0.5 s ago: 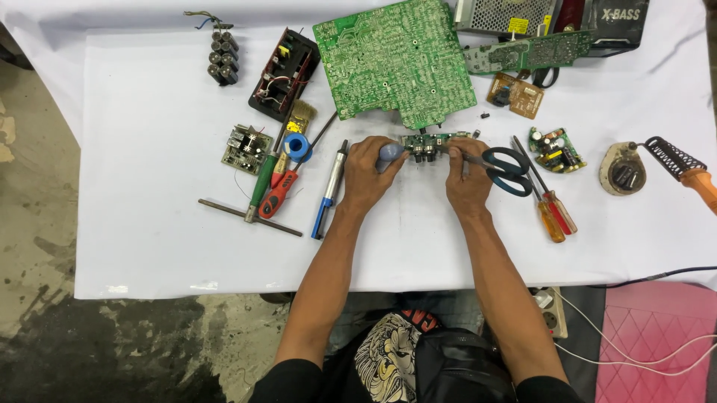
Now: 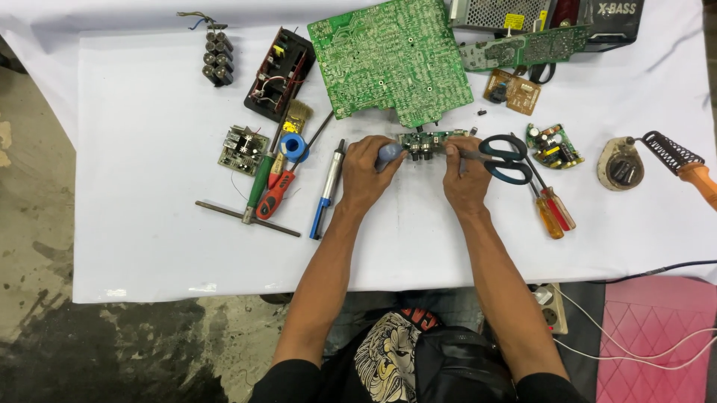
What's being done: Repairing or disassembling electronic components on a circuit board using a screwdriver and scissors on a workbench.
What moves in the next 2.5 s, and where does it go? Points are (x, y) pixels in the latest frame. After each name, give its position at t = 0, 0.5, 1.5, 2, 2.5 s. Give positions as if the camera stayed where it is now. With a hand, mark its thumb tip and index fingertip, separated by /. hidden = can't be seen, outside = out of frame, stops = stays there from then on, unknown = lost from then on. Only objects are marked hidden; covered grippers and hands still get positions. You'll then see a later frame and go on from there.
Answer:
dark-handled scissors: (494, 159) (489, 166) (553, 288) hidden hidden
right hand: (451, 143)/(445, 147) (449, 143)/(444, 145) (519, 258)/(492, 237) unknown

